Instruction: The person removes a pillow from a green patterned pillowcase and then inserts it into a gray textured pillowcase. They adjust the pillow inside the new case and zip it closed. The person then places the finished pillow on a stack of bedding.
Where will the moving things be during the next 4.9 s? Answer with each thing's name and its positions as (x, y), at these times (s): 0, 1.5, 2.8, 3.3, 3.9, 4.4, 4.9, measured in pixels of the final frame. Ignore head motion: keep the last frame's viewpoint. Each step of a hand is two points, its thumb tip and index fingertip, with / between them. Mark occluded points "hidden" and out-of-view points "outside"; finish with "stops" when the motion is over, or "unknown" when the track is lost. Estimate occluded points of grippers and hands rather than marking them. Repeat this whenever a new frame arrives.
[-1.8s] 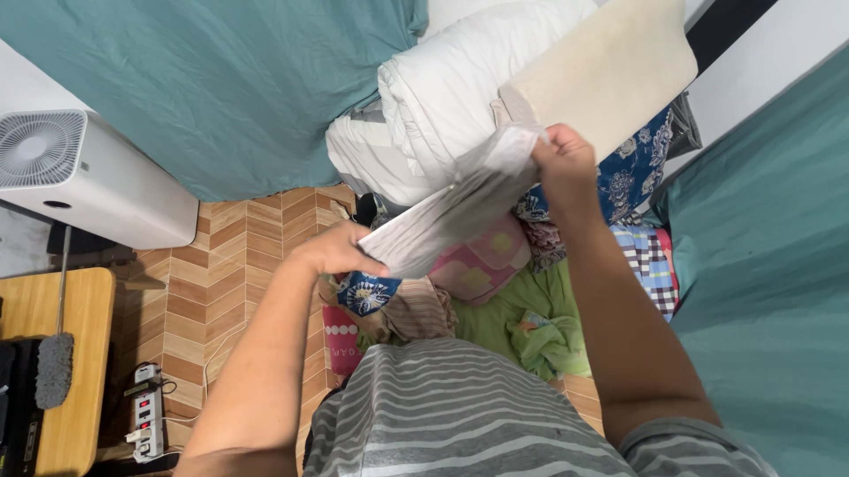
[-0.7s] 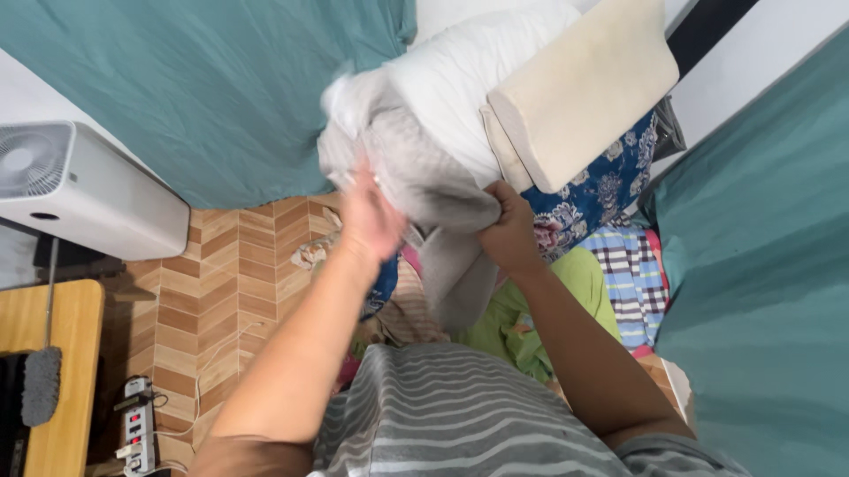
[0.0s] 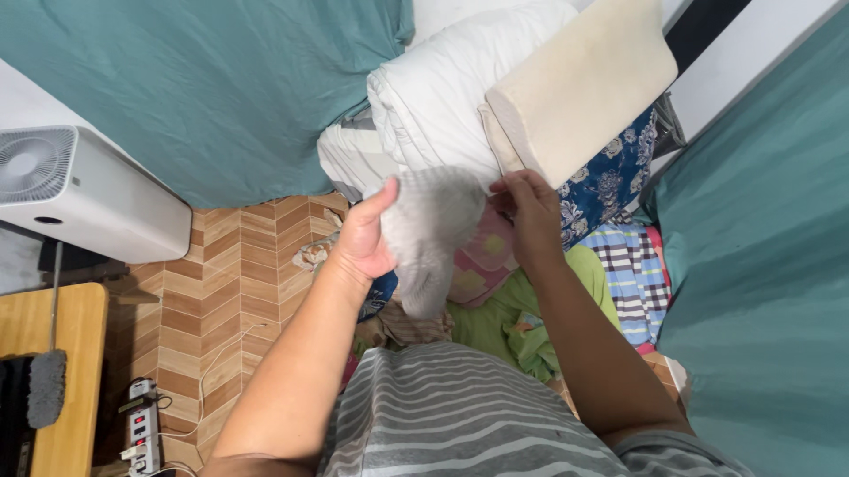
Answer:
gray textured pillowcase: (431, 232) (451, 229) (351, 201) (367, 215) (386, 234) (350, 125) (394, 151)
cream foam pillow: (584, 87) (584, 87) (639, 78) (476, 132) (515, 144) (572, 149) (557, 159)
left hand: (394, 181)/(435, 182) (397, 222)/(422, 170) (325, 149)/(299, 153) (422, 151)/(414, 152) (409, 179)/(386, 151) (316, 124)/(318, 66) (360, 91)/(382, 35)
right hand: (503, 175)/(494, 184) (495, 207)/(493, 193) (596, 161)/(600, 146) (569, 261)/(569, 223) (561, 148)/(603, 118) (620, 154)/(659, 131) (637, 143)/(603, 128)

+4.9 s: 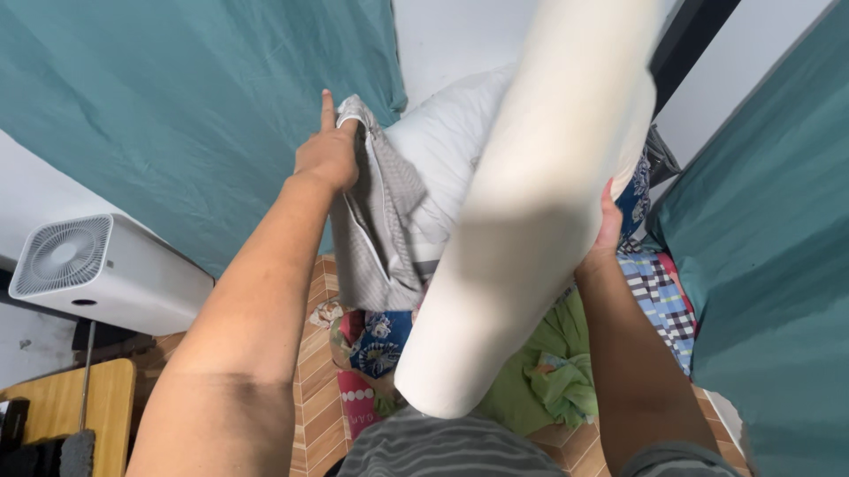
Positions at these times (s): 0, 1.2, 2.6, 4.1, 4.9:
gray textured pillowcase: (375, 212) (389, 246) (446, 202) (452, 148) (470, 121)
cream foam pillow: (531, 205) (518, 301) (478, 319) (486, 274) (472, 260)
left hand: (338, 162)/(355, 110) (399, 202)/(405, 118) (344, 266)/(365, 204) (335, 141)/(364, 142) (420, 261)/(388, 194)
right hand: (609, 181)/(575, 169) (548, 191)/(535, 186) (521, 231)/(518, 226) (565, 184)/(555, 172) (572, 185)/(542, 181)

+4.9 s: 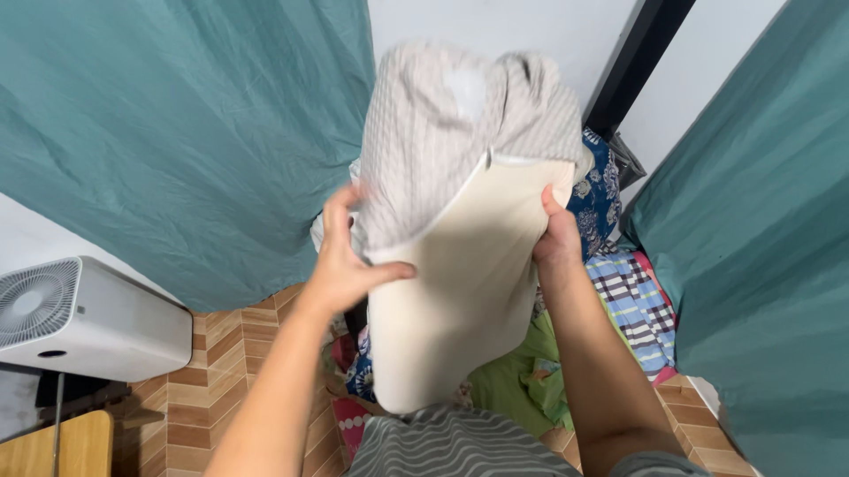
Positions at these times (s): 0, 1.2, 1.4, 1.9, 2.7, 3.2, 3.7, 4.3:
gray textured pillowcase: (444, 133) (408, 159) (396, 148) (372, 116) (333, 214) (329, 234) (340, 252) (370, 202)
cream foam pillow: (458, 265) (413, 310) (407, 285) (409, 259) (457, 255) (452, 262) (422, 296) (423, 333)
left hand: (407, 270)/(370, 207) (363, 281)/(358, 243) (359, 275)/(353, 239) (375, 209)/(352, 194) (294, 259)/(279, 228) (304, 268)/(308, 226) (362, 230)/(374, 183) (366, 289)/(406, 236)
right hand: (546, 187)/(518, 185) (429, 229)/(437, 224) (407, 292)/(414, 264) (366, 433)/(405, 305) (520, 209)/(533, 196) (520, 214)/(527, 194) (438, 288)/(424, 267) (459, 398)/(418, 305)

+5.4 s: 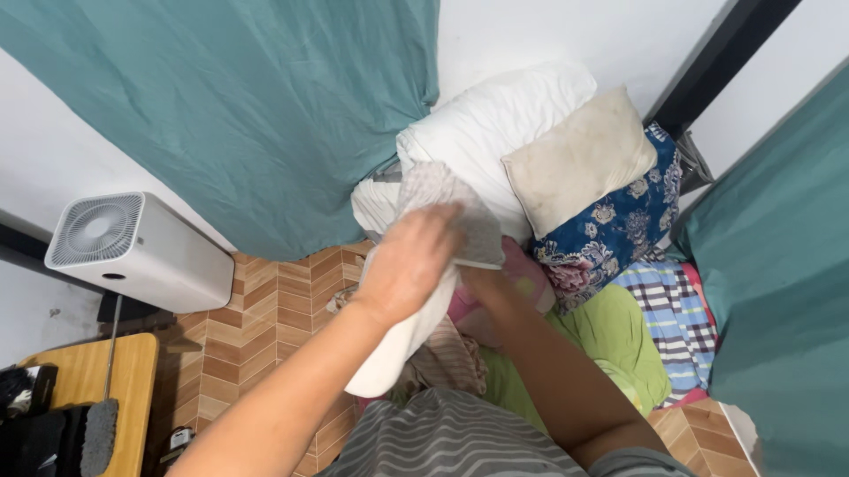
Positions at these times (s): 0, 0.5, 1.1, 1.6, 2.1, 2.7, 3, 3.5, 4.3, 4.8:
gray textured pillowcase: (451, 212) (497, 224) (502, 149) (441, 304) (445, 267) (437, 197) (490, 220) (519, 210) (510, 156) (484, 192)
cream foam pillow: (411, 325) (439, 307) (490, 254) (498, 268) (510, 267) (457, 328) (477, 309) (510, 278) (497, 244) (470, 190)
left hand: (447, 257)/(458, 230) (452, 224)/(443, 222) (456, 174)/(460, 174) (423, 231)/(429, 217) (424, 263)/(429, 237) (460, 262)/(488, 223) (504, 282)/(539, 258) (432, 311)/(443, 288) (414, 215)/(408, 178) (410, 256)/(380, 224)
right hand: (448, 230)/(449, 214) (488, 232)/(485, 222) (443, 337)/(508, 282) (538, 244)/(567, 216) (551, 248)/(579, 221) (463, 289)/(469, 245) (460, 227)/(484, 192) (559, 135)/(573, 123) (574, 236)/(601, 213) (572, 214)/(552, 198)

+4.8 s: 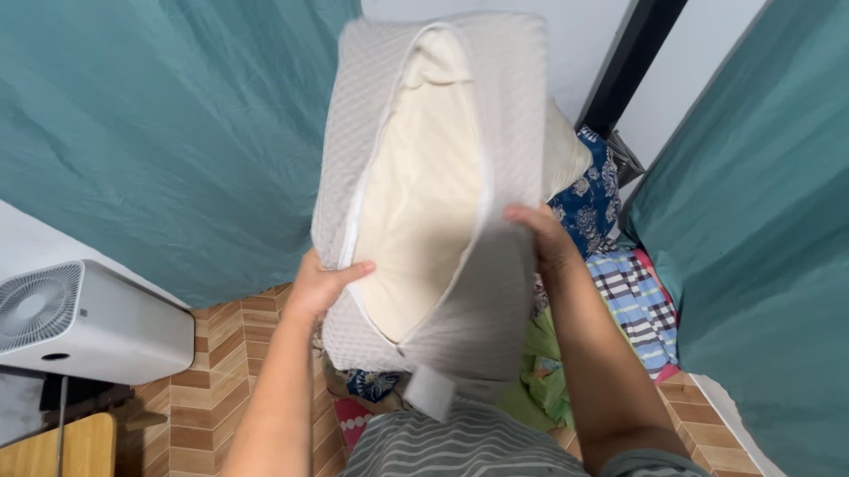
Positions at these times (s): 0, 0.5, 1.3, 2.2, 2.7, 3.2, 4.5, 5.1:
gray textured pillowcase: (435, 199) (408, 211) (401, 264) (398, 262) (434, 167) (375, 222) (398, 232) (403, 239)
cream foam pillow: (422, 199) (403, 271) (405, 352) (380, 324) (422, 175) (404, 236) (416, 271) (414, 272)
left hand: (374, 271)/(341, 244) (348, 189)/(356, 189) (409, 252)/(424, 243) (357, 225)/(388, 213) (292, 275)/(314, 283) (302, 264)/(280, 230) (407, 240)/(390, 233) (348, 218)/(315, 186)
right hand: (519, 206)/(500, 195) (475, 272)/(469, 233) (457, 228)/(459, 210) (409, 240)/(421, 199) (567, 116)/(562, 90) (542, 191)/(578, 160) (461, 218)/(456, 204) (476, 226)/(468, 215)

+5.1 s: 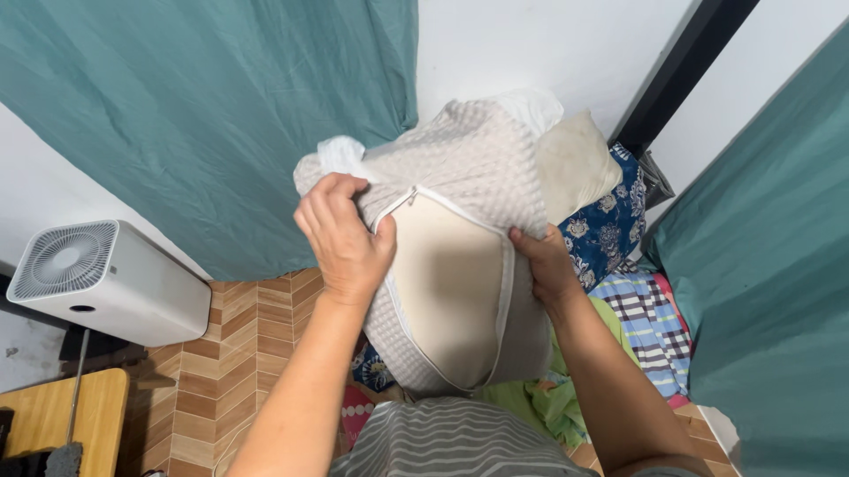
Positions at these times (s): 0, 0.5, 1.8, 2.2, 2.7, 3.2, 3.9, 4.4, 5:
gray textured pillowcase: (438, 238) (405, 256) (467, 298) (382, 222) (376, 238) (412, 235) (431, 243) (477, 237) (471, 237)
cream foam pillow: (444, 272) (436, 289) (451, 365) (388, 270) (409, 232) (438, 255) (461, 276) hidden hidden
left hand: (390, 211)/(365, 176) (404, 207)/(413, 172) (452, 263)/(452, 262) (502, 273)/(498, 264) (345, 221)/(317, 214) (383, 233)/(369, 213) (415, 240)/(413, 219) (425, 307)/(417, 313) (427, 204)/(431, 212)
right hand: (509, 235)/(501, 223) (454, 283)/(469, 257) (430, 326)/(425, 314) (432, 254)/(425, 239) (401, 308)/(401, 293) (439, 252)/(439, 249) (441, 252)/(435, 233) (542, 209)/(535, 221) (531, 219)/(519, 227)

